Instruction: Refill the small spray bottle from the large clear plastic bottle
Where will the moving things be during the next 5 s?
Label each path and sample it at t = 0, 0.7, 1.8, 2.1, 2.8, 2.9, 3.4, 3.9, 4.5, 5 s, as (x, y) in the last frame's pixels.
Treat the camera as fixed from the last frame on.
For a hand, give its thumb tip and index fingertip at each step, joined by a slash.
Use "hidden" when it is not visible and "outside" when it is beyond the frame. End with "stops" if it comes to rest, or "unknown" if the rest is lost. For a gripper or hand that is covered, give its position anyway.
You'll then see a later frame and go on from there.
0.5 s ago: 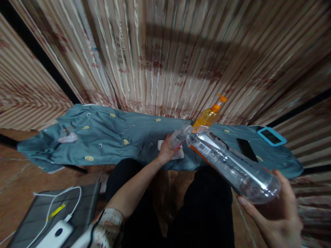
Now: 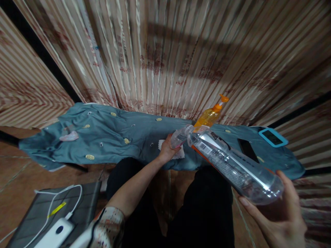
right hand: (239, 193)/(278, 170) (240, 193)/(278, 170) (239, 195)/(271, 171) (238, 194)/(270, 171) (239, 194)/(274, 169) (240, 193)/(274, 168) (240, 191)/(280, 168) (239, 193)/(278, 168) stops

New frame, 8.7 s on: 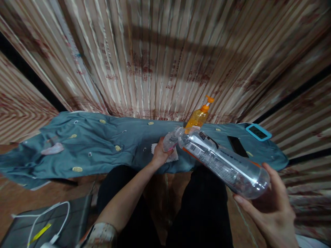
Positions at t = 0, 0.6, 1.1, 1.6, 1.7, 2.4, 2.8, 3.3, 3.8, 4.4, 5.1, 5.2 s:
right hand: (232, 192)/(262, 164) (233, 192)/(264, 163) (232, 191)/(263, 163) (232, 192)/(261, 164) (232, 192)/(262, 164) (232, 191)/(260, 164) (234, 191)/(262, 163) (234, 187)/(258, 165) (236, 187)/(259, 165) (239, 187)/(259, 167) (237, 187)/(254, 167) (234, 187)/(253, 167)

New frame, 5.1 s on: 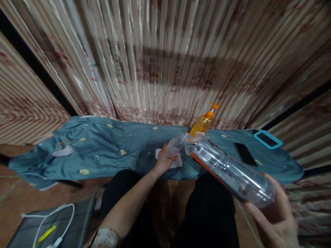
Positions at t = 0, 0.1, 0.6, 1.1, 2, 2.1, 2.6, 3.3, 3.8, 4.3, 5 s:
right hand: (245, 198)/(264, 177) (242, 198)/(262, 177) (242, 198)/(265, 176) (244, 195)/(267, 168) (248, 193)/(269, 166) (247, 194)/(269, 166) (247, 193)/(270, 167) (248, 192)/(270, 167) (246, 193)/(267, 165) stops

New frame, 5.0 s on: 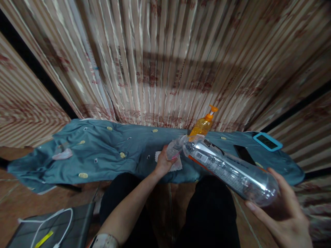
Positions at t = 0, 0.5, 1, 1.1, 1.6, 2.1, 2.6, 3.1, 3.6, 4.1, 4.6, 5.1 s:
right hand: (245, 196)/(267, 168) (247, 196)/(268, 168) (247, 196)/(268, 168) (244, 195)/(264, 167) (245, 195)/(266, 169) (244, 196)/(265, 168) (244, 196)/(265, 168) (244, 196)/(265, 168) (242, 195)/(265, 167) (243, 192)/(269, 167) (239, 187)/(264, 164) (239, 186)/(265, 163)

